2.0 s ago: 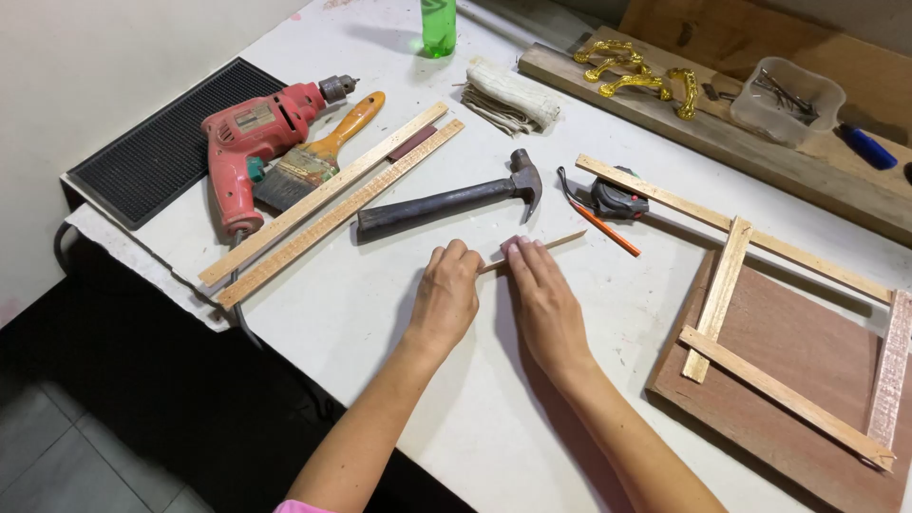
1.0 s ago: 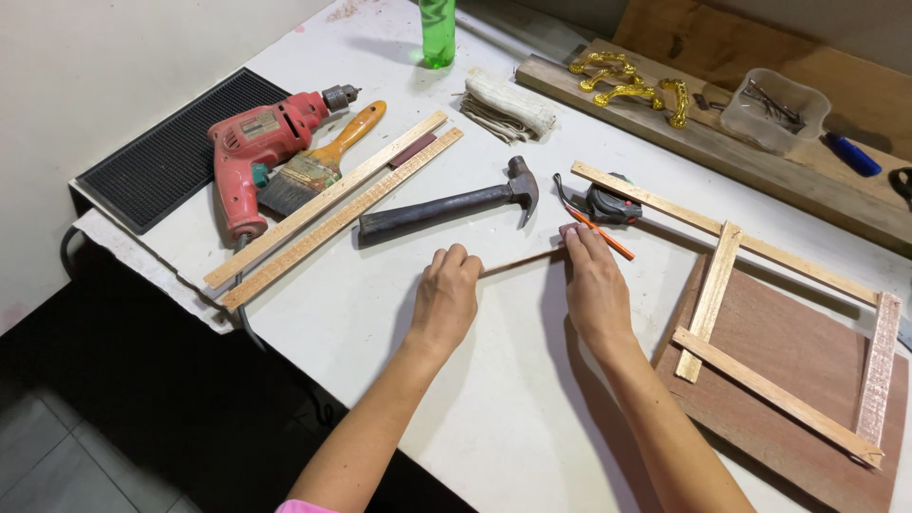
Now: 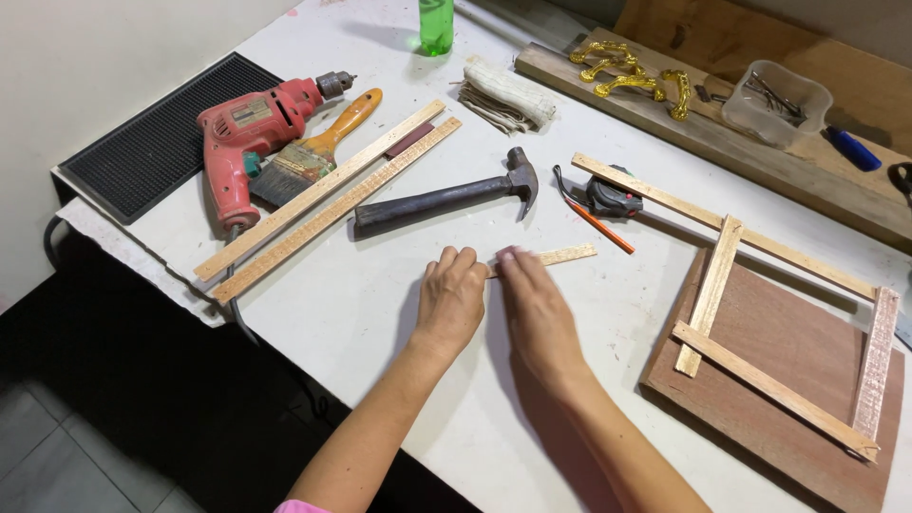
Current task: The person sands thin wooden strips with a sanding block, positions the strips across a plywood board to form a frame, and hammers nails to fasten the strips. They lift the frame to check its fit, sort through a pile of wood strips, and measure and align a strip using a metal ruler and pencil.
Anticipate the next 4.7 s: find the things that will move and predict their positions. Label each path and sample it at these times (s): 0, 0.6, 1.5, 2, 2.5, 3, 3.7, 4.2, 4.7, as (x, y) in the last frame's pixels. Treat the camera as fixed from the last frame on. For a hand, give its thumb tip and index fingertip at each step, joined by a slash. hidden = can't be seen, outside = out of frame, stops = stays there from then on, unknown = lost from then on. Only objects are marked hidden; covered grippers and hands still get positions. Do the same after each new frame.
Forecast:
maroon sandpaper block: (506, 255) (558, 245) (512, 244) (529, 259) (467, 227) (492, 240) (474, 229) (511, 257) (477, 234)
left hand: (473, 277)/(481, 282) (468, 282)/(474, 294) (520, 263)/(501, 233) (523, 280)/(525, 252) (457, 241)/(465, 228) (480, 254)/(491, 244) (457, 247)/(470, 235) (491, 273)/(507, 260) (463, 249)/(473, 236)
right hand: (521, 293)/(507, 253) (562, 268)/(555, 241) (533, 264)/(527, 238) (535, 279)/(536, 263) (535, 282)/(537, 270) stops

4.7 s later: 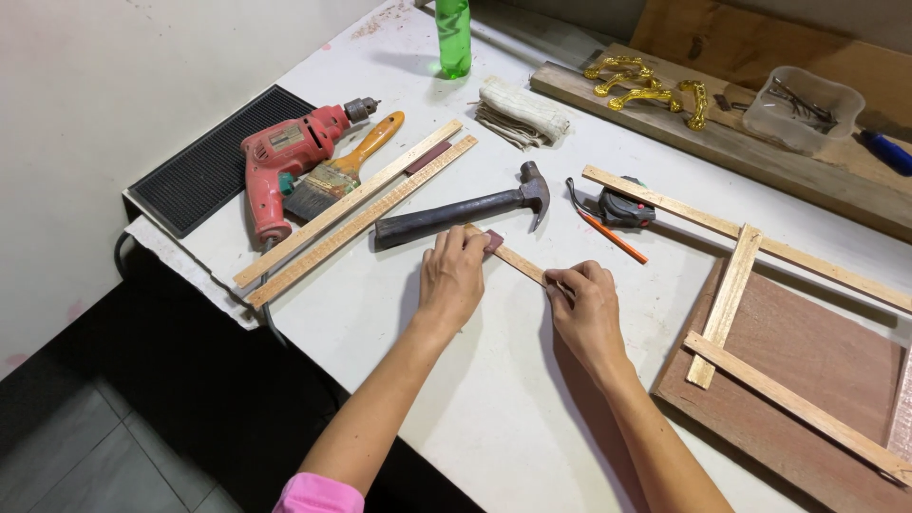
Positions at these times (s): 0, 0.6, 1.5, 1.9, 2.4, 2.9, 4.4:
short thin wooden strip: (523, 265) (525, 273) (526, 268) (482, 259) (381, 206) (357, 174) (359, 177)
maroon sandpaper block: (490, 242) (546, 332) (520, 338) stops
left hand: (474, 256)/(483, 242) (534, 339)/(535, 335) (496, 265)/(502, 267) (449, 271)/(453, 271) (352, 218)/(357, 213) (327, 186)/(334, 179) (345, 179)/(344, 166)
right hand: (549, 288)/(548, 276) (547, 361)/(549, 325) (535, 272)/(535, 267) (497, 261)/(485, 252) (406, 206)/(370, 189) (377, 172)/(339, 162) (378, 177)/(346, 155)

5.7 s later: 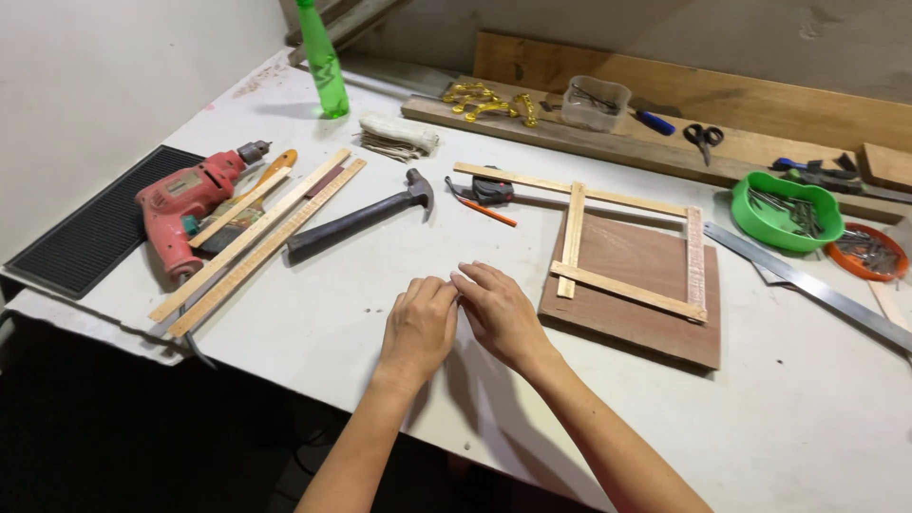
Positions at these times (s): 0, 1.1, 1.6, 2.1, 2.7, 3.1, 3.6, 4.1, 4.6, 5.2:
small metal nail: hidden hidden hidden hidden hidden hidden hidden (881, 224) (754, 241) (625, 269)
left hand: (453, 304)/(454, 293) (674, 311)/(674, 301) (822, 282)/(819, 278) (893, 234)/(899, 230) (873, 235)/(877, 221) (880, 248)/(880, 222) (880, 225)/(886, 219) (876, 226)/(868, 218) (748, 245)/(739, 238) (621, 268)/(610, 265)
right hand: (463, 301)/(455, 275) (688, 315)/(692, 287) (837, 298)/(844, 274) outside outside outside outside (881, 236)/(890, 229) (755, 251)/(761, 249) (629, 277)/(633, 270)

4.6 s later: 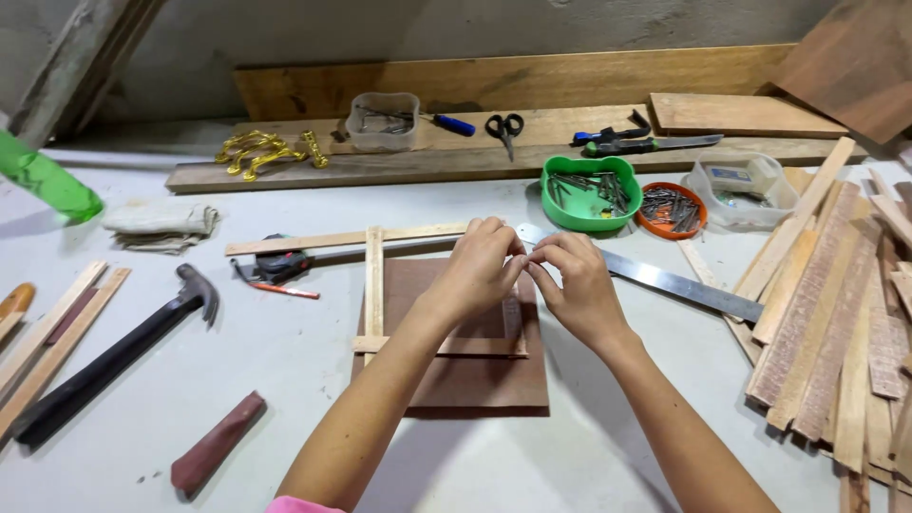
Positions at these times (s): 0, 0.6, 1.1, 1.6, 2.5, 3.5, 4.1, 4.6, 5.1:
small metal nail: (527, 256) (404, 329) hidden hidden hidden hidden hidden hidden hidden
left hand: (525, 261)/(516, 255) (397, 331)/(389, 329) (358, 381)/(354, 374) (355, 410)/(352, 399) (355, 407)/(351, 393) (352, 384)/(346, 378) (350, 372)/(347, 367) (358, 374)/(353, 366) (365, 371)/(362, 366)
right hand: (528, 268)/(534, 264) (410, 337)/(413, 328) (386, 368)/(378, 336) (398, 370)/(380, 349) (410, 371)/(385, 352) (394, 375)/(380, 349) (371, 378)/(365, 356) (381, 375)/(371, 352) (382, 373)/(372, 348)

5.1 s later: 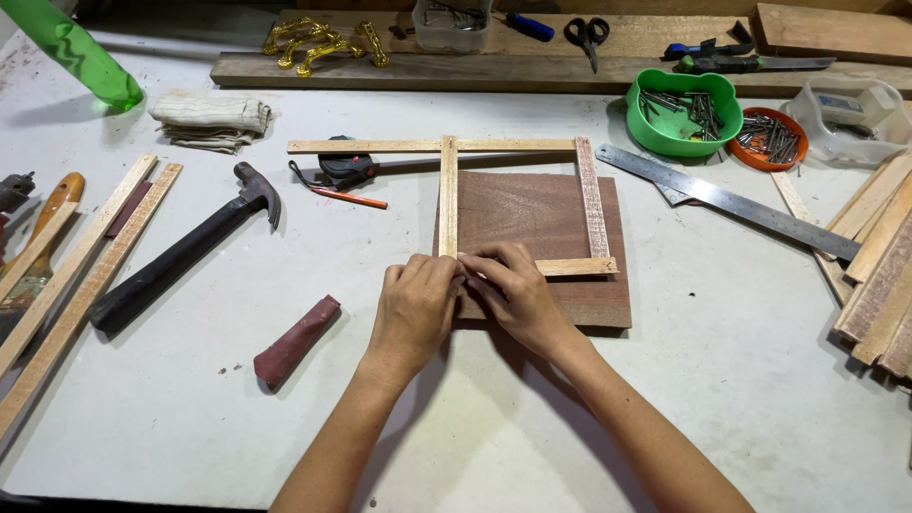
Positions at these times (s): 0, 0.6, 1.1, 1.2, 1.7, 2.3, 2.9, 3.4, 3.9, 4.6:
small metal nail: hidden hidden (599, 251) (598, 256) (593, 255) (587, 263) (593, 262) (531, 259) (460, 256) (464, 252)
left hand: (458, 280)/(456, 275) (494, 257)/(491, 256) (546, 263)/(548, 250) (564, 282)/(555, 253) (555, 275)/(558, 255) (552, 269)/(552, 266) (546, 268)/(551, 260) (546, 262)/(547, 245) (456, 265)/(448, 246) (449, 284)/(440, 234)
right hand: (470, 284)/(461, 259) (514, 273)/(504, 240) (607, 260)/(604, 245) (607, 263)/(603, 251) (603, 260)/(598, 253) (595, 270)/(591, 266) (604, 275)/(595, 257) (593, 270)/(589, 243) (471, 263)/(469, 251) (470, 257)/(472, 255)

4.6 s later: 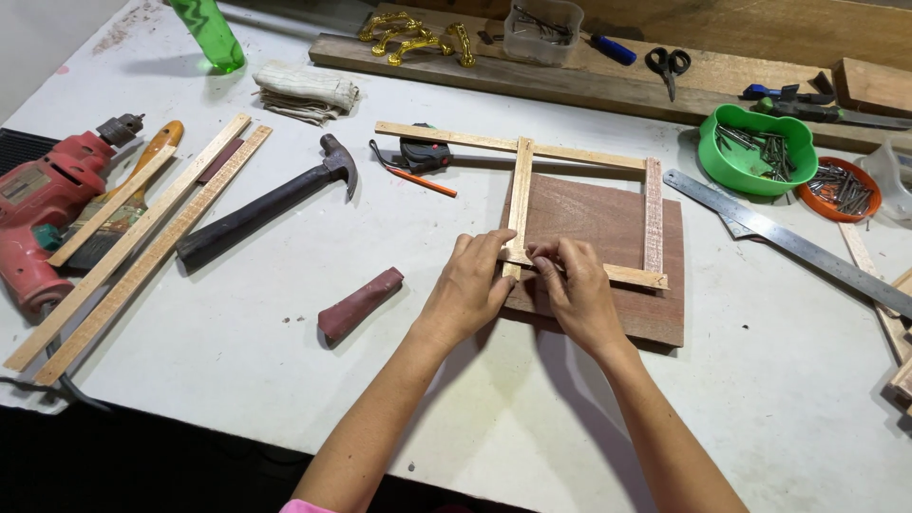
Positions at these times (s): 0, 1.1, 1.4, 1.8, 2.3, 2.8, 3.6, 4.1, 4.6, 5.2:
claw hammer with black handle: (271, 208) (271, 208) (271, 208) (271, 208) (271, 208) (271, 208) (260, 216) (296, 231) (415, 293) (418, 300)
small metal nail: (530, 255) (534, 262) (530, 260) (535, 258) (533, 255) (453, 245) (314, 181) (391, 198) (509, 241) (505, 252)
left hand: (510, 283)/(512, 233) (507, 267)/(513, 255) (509, 263)/(512, 255) (512, 267)/(514, 259) (510, 264)/(512, 256) (422, 252)/(428, 242) (311, 200)/(295, 170) (344, 189)/(333, 158) (458, 251)/(454, 222) (467, 263)/(465, 235)
right hand: (536, 261)/(536, 260) (541, 261)/(543, 260) (538, 262)/(539, 259) (542, 264)/(542, 261) (539, 260)/(542, 257) (457, 251)/(458, 243) (325, 193)/(317, 178) (402, 209)/(394, 196) (519, 248)/(513, 239) (513, 254)/(522, 240)

